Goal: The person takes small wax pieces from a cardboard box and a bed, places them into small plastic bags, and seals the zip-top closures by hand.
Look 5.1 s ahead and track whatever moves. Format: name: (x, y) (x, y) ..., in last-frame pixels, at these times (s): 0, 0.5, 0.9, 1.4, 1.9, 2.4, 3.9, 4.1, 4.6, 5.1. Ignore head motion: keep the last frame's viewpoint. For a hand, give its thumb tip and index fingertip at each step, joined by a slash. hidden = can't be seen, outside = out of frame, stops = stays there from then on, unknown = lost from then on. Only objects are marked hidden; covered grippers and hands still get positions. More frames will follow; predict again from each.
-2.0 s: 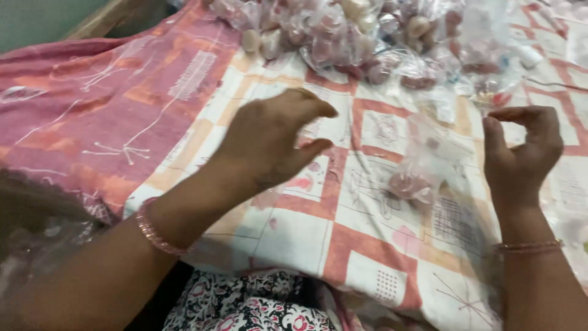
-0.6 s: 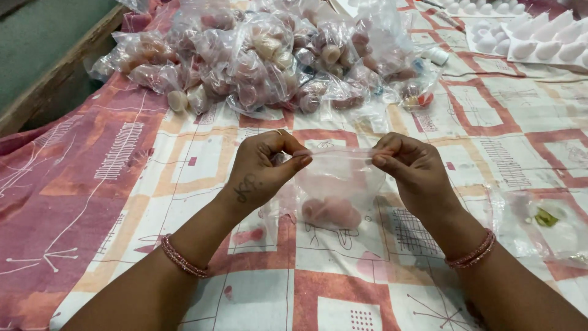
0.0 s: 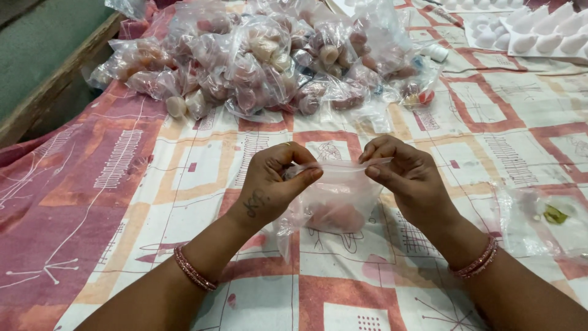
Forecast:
zip bag of pale pink wax pieces: (339, 200) (333, 199) (335, 199) (336, 203) (335, 205) (336, 201) (318, 180) stops
empty clear plastic bag: (289, 225) (301, 227) (303, 226) (304, 230) (303, 229) (303, 226) (265, 201) stops
left hand: (319, 173)/(314, 168) (325, 172)/(323, 167) (329, 174)/(327, 169) (332, 181)/(328, 170) (331, 178)/(328, 170) (328, 174)/(326, 164) (286, 143)/(285, 138) (280, 141)/(284, 128) (291, 156)/(290, 134) (286, 148)/(285, 135)
right hand: (369, 172)/(372, 171) (360, 175)/(363, 169) (354, 177)/(357, 170) (353, 182)/(357, 175) (343, 189)/(347, 176) (352, 176)/(354, 169) (365, 148)/(363, 142) (373, 145)/(374, 135) (362, 159)/(359, 136) (361, 150)/(357, 147)

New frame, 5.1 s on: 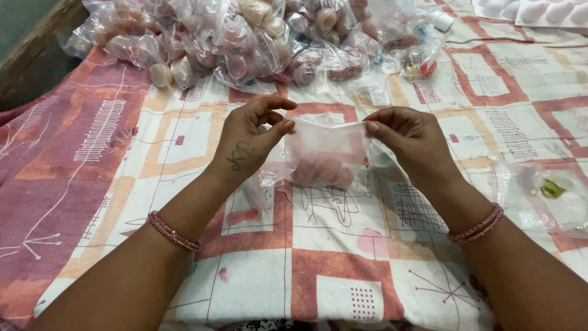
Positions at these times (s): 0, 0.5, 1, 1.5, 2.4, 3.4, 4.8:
zip bag of pale pink wax pieces: (326, 155) (328, 150) (335, 129) (331, 148) (330, 159) (329, 167) hidden
empty clear plastic bag: (268, 181) (270, 179) (263, 183) (264, 185) (260, 200) (274, 215) outside
left hand: (293, 124)/(293, 111) (296, 133)/(297, 115) (298, 119)/(298, 112) (295, 137)/(303, 131) (303, 157)/(301, 156) (331, 190)/(319, 149) outside
right hand: (371, 128)/(366, 125) (370, 134)/(364, 119) (379, 121)/(376, 114) (376, 137)/(374, 129) (363, 152)/(361, 157) (353, 169)/(368, 168) (341, 153)/(342, 146)

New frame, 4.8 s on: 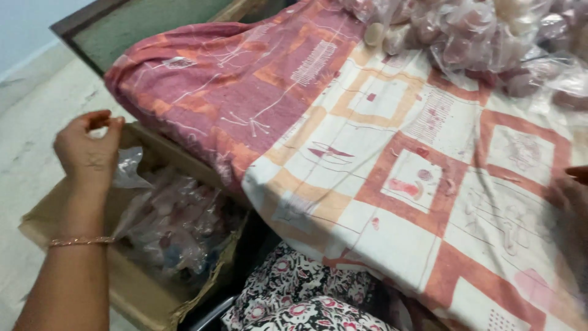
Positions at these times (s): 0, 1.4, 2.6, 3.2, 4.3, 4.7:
zip bag of rose-red wax pieces: hidden (468, 75) (476, 157) (476, 157) (507, 169) (563, 204)
zip bag of cream wax pieces: (514, 11) (514, 11) (516, 5) (525, 77) (579, 69) (579, 69)
empty clear plastic bag: (129, 169) hidden hidden hidden (432, 161) (457, 175)
left hand: (117, 123)/(105, 118) (452, 72)/(456, 53) (517, 27)/outside (472, 94)/(500, 96) (509, 127)/(503, 119) (538, 167)/(546, 157)
right hand: (541, 175)/(543, 168) (553, 193)/(558, 184) (549, 196)/(556, 184) (562, 199)/(562, 190) outside outside

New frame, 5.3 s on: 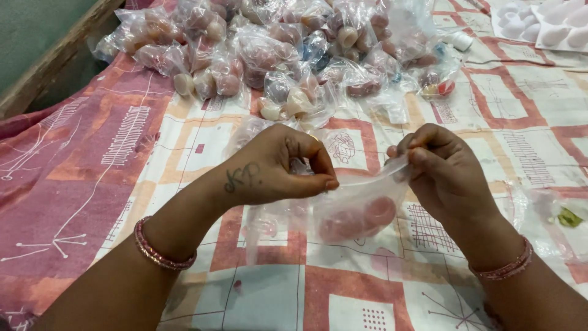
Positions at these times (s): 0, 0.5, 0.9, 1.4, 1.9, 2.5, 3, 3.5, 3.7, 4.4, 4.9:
zip bag of rose-red wax pieces: (358, 207) (346, 203) (344, 207) (344, 213) (342, 211) (340, 203) (344, 199) (342, 192) (342, 190) (338, 185) (343, 177)
empty clear plastic bag: (271, 219) (269, 206) (269, 210) hidden hidden (280, 203) (279, 201) (289, 192) (286, 195) (285, 190) (279, 195)
left hand: (334, 188)/(334, 187) (311, 165)/(303, 165) (320, 175)/(310, 170) (346, 190)/(342, 181) (334, 174)/(329, 172) (327, 171)/(294, 163) (318, 159)/(309, 153) (314, 146)/(309, 137) (321, 161)/(323, 149) (311, 144)/(318, 129) (309, 151)/(318, 149)
right hand: (417, 152)/(416, 148) (385, 159)/(379, 141) (375, 173)/(376, 157) (354, 187)/(358, 177) (363, 177)/(374, 172) (374, 169)/(382, 170) (386, 158)/(391, 157) (391, 157)/(386, 152) (384, 157)/(378, 140) (393, 153)/(387, 141) (402, 153)/(394, 147)

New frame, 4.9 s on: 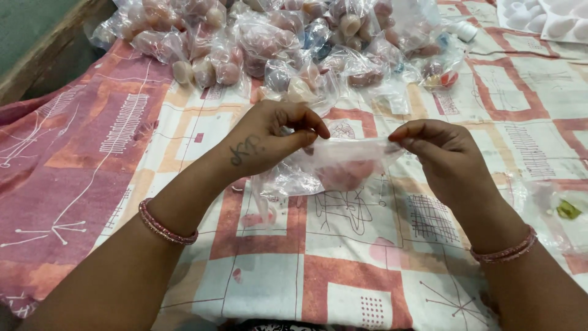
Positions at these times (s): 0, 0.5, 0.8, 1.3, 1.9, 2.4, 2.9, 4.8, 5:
zip bag of rose-red wax pieces: (347, 165) (342, 162) (343, 163) (345, 165) (342, 166) (343, 168) (341, 168) outside hidden
empty clear plastic bag: (283, 182) (289, 180) (288, 182) (287, 176) (287, 185) (283, 183) (282, 192) outside outside
left hand: (315, 137)/(324, 135) (318, 135)/(325, 117) (318, 131)/(313, 128) (315, 137)/(323, 128) (315, 140)/(313, 134) (311, 140)/(321, 125) (315, 150)/(314, 140) outside outside
right hand: (408, 142)/(400, 136) (387, 154)/(386, 132) (386, 150)/(384, 141) (396, 140)/(392, 134) (374, 155)/(369, 144) (387, 145)/(381, 140) (376, 157)/(373, 144) unknown

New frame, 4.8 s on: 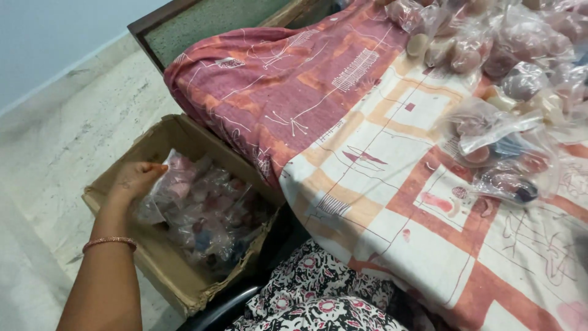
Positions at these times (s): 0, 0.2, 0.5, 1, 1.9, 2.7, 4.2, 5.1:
zip bag of mauve wax pieces: (480, 131) (480, 131) (480, 131) (503, 129) (563, 224) (577, 231) (571, 237) (561, 221)
empty clear plastic bag: (149, 210) (162, 222) (201, 145) (278, 162) (473, 206) (475, 207) (484, 223) (442, 208)
left hand: (166, 169)/(164, 171) (174, 188)/(165, 199) (213, 98)/(213, 94) (482, 150)/(473, 135) (559, 184)/(570, 162) (578, 172)/(576, 171) outside/(582, 186) (517, 218)/(524, 215)

